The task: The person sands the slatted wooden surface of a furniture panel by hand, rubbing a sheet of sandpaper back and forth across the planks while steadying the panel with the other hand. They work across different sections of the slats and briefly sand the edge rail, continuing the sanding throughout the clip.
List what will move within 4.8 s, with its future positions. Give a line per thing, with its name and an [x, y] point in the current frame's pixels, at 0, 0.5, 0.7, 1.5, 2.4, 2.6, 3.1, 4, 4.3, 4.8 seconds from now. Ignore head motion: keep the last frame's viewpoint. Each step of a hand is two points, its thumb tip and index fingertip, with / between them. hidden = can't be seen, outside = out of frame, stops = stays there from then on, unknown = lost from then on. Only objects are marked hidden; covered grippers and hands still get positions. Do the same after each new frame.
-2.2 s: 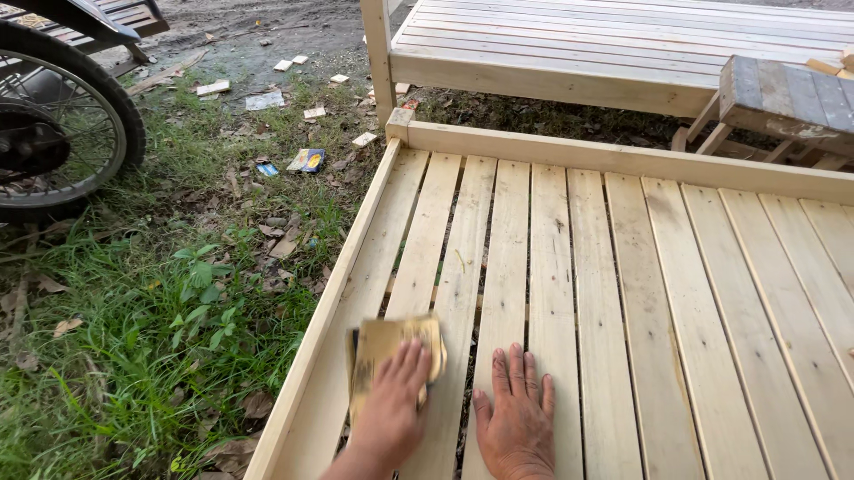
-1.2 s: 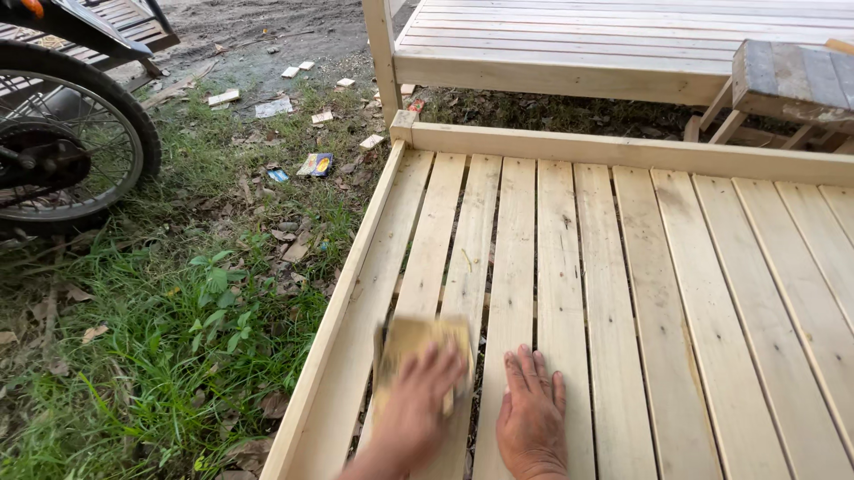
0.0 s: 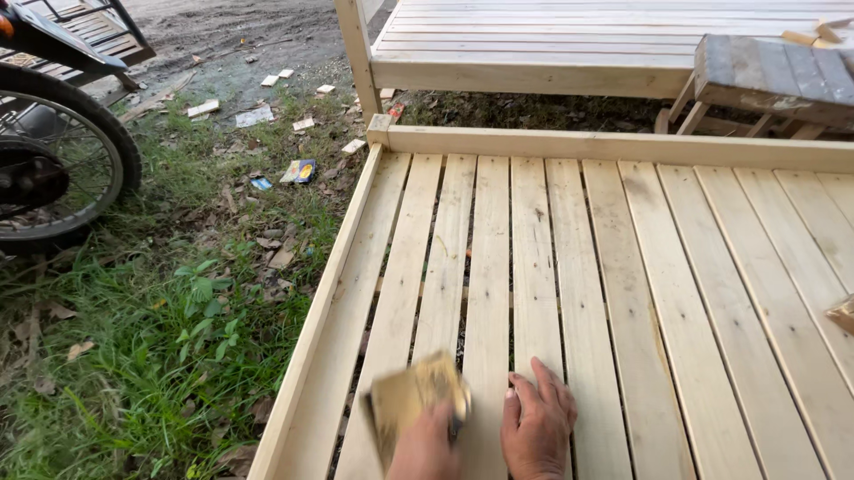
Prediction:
folded tan and black sandpaper sheets: [415, 405] [422, 335] [407, 390] [423, 309] [409, 382] [420, 334] [406, 404] [426, 322] [407, 413] [421, 437]
left hand: [451, 420]/[459, 395] [459, 341]/[464, 325] [449, 393]/[457, 368] [464, 324]/[470, 311] [453, 387]/[464, 371] [456, 337]/[463, 324] [448, 412]/[457, 394] [461, 342]/[465, 335] [441, 450]/[453, 435] [445, 478]/[462, 438]
right hand: [512, 396]/[514, 377] [495, 398]/[510, 373] [493, 402]/[508, 374] [495, 400]/[509, 373] [499, 400]/[508, 373] [499, 400]/[509, 373] [499, 397]/[508, 374] [530, 427]/[513, 395] [525, 422]/[515, 389] [523, 421]/[514, 388]

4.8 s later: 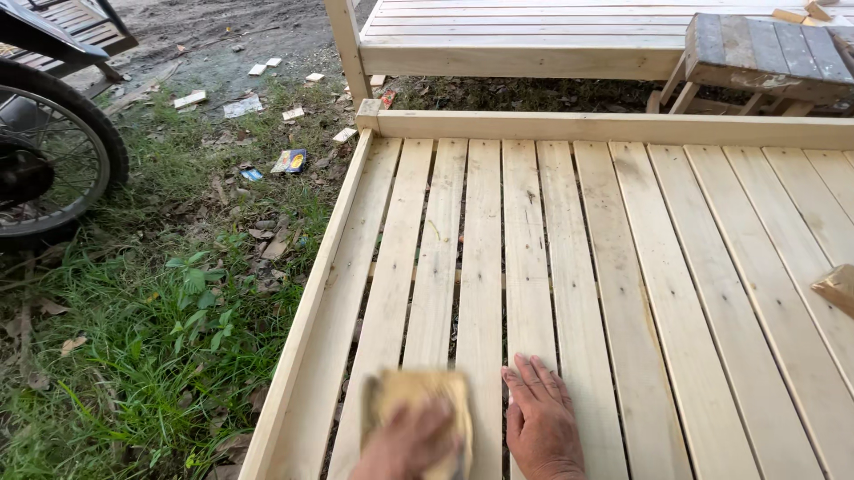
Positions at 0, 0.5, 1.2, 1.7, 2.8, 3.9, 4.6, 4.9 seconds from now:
folded tan and black sandpaper sheets: [418, 419] [442, 313] [504, 379] [500, 322] [556, 308] outside [623, 479] outside
left hand: [442, 457]/[457, 418] [470, 351]/[477, 312] [525, 426]/[546, 382] [529, 361]/[538, 322] [595, 355]/[604, 309] [594, 353]/[594, 334] [595, 335]/[596, 329] [586, 323]/[585, 327]
right hand: [517, 400]/[508, 368] [547, 388]/[553, 357] [563, 383]/[564, 355] [622, 363]/[616, 341] [704, 383]/[666, 364] [625, 475]/[633, 427] outside/[570, 450] outside

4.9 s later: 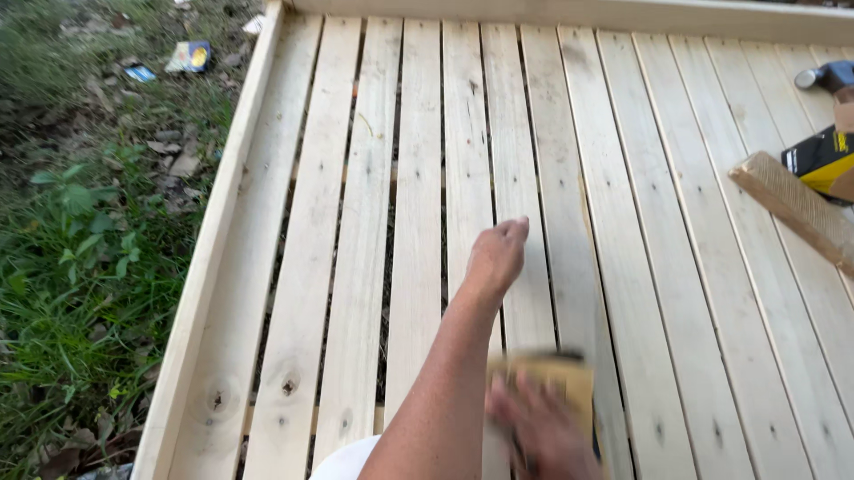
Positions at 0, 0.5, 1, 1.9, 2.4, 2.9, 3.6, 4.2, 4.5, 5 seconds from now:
folded tan and black sandpaper sheets: [544, 403] [564, 311] [555, 292] [557, 362] [605, 356] [626, 270] [691, 392] [771, 418] [757, 346] [754, 349]
left hand: [522, 218]/[521, 224] [498, 212]/[503, 212] [507, 226]/[511, 215] [471, 214]/[475, 211] [498, 230]/[499, 232] [505, 231]/[506, 236] [510, 240]/[509, 242] [512, 245]/[509, 242] [505, 243]/[505, 241] [511, 249]/[511, 242]
right hand: [510, 426]/[498, 387] [527, 331]/[532, 321] [508, 305]/[511, 301] [515, 389]/[520, 359] [552, 357]/[562, 316] [579, 276]/[594, 245] [629, 388]/[651, 348] [727, 403]/[753, 384] [714, 331]/[731, 322] [708, 339]/[724, 331]

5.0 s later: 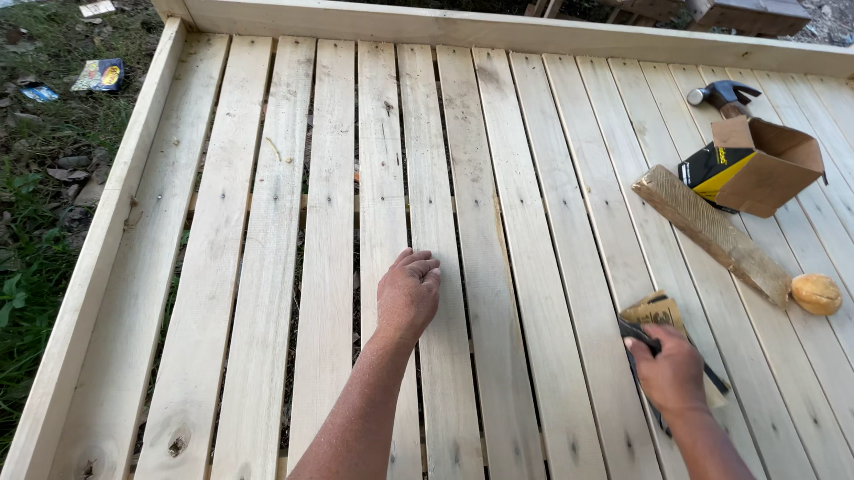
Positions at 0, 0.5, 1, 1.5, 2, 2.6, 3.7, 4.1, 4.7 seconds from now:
folded tan and black sandpaper sheets: [670, 352] [669, 367] [661, 344] [689, 400] [689, 400] [677, 360] [667, 358] [672, 381] [664, 346]
left hand: [434, 270]/[436, 262] [434, 271]/[436, 262] [433, 275]/[436, 265] [434, 271]/[438, 260] [434, 266]/[438, 257] [433, 268]/[438, 257] [455, 284]/[458, 266] stops
right hand: [630, 346]/[644, 337] [634, 366]/[643, 354] [619, 334]/[630, 322] [631, 377]/[645, 380] [629, 357]/[645, 357] [622, 337]/[632, 331] [617, 343]/[625, 344] [620, 359]/[625, 352] [611, 329]/[618, 327]

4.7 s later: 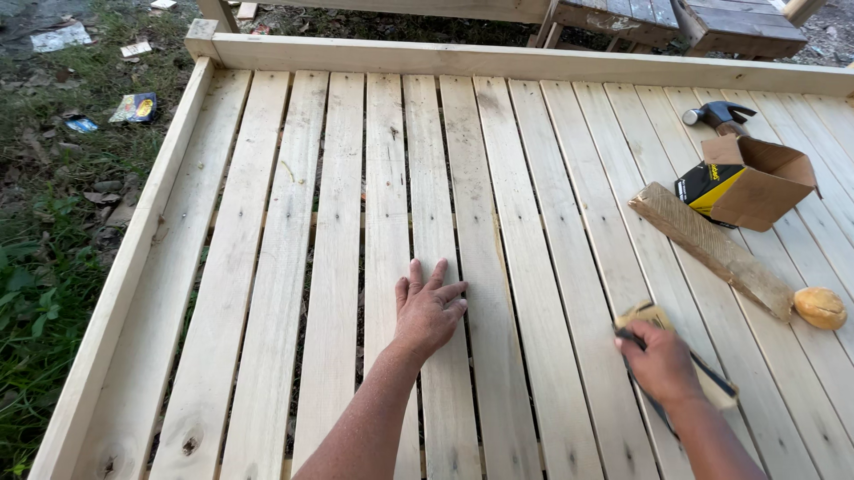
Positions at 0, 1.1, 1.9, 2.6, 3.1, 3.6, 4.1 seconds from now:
folded tan and black sandpaper sheets: [671, 363] [677, 352] [682, 391] [685, 396] [675, 390] [677, 395] [681, 406]
left hand: [465, 301]/[466, 284] [477, 307]/[474, 286] [546, 323]/[518, 246] [513, 334]/[494, 272] [498, 338]/[487, 292] stops
right hand: [617, 345]/[625, 343] [622, 334]/[631, 332] [636, 374]/[646, 373] [635, 379]/[645, 369] [630, 371]/[636, 361] [632, 384]/[636, 372] [634, 390]/[640, 381]

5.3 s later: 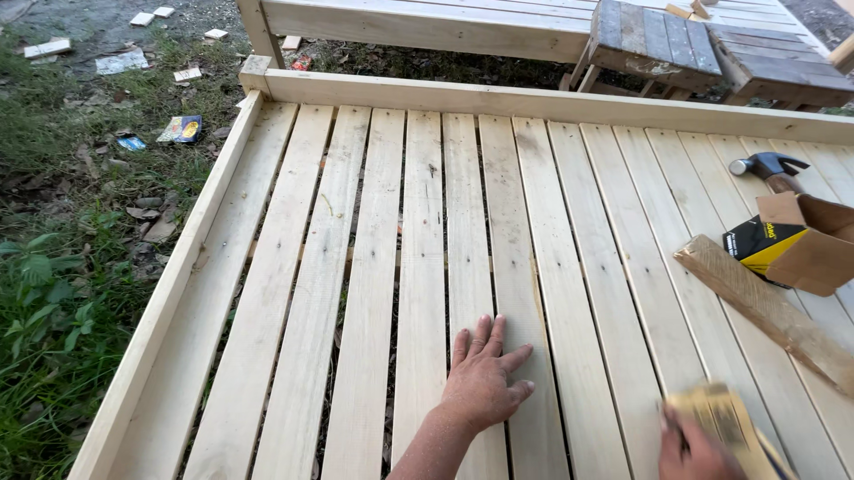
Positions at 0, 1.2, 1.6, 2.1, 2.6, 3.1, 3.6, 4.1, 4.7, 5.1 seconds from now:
folded tan and black sandpaper sheets: [722, 432] [714, 366] [734, 387] [764, 417] [781, 432] [786, 447] [781, 428] [754, 385] [769, 424] [788, 438]
left hand: [530, 386]/[528, 349] [523, 382]/[523, 348] [518, 381]/[519, 349] [513, 385]/[517, 348] [516, 393]/[519, 351] [518, 392]/[522, 349] [520, 393]/[526, 351] [515, 392]/[524, 354] stops
right hand: [662, 390]/[669, 372] [655, 346]/[692, 317] [678, 360]/[704, 332] [710, 387]/[713, 380] [713, 396]/[709, 389] [714, 405]/[718, 394] [709, 394]/[710, 382] [691, 353]/[692, 338] [698, 385]/[699, 366] [714, 388]/[740, 362]

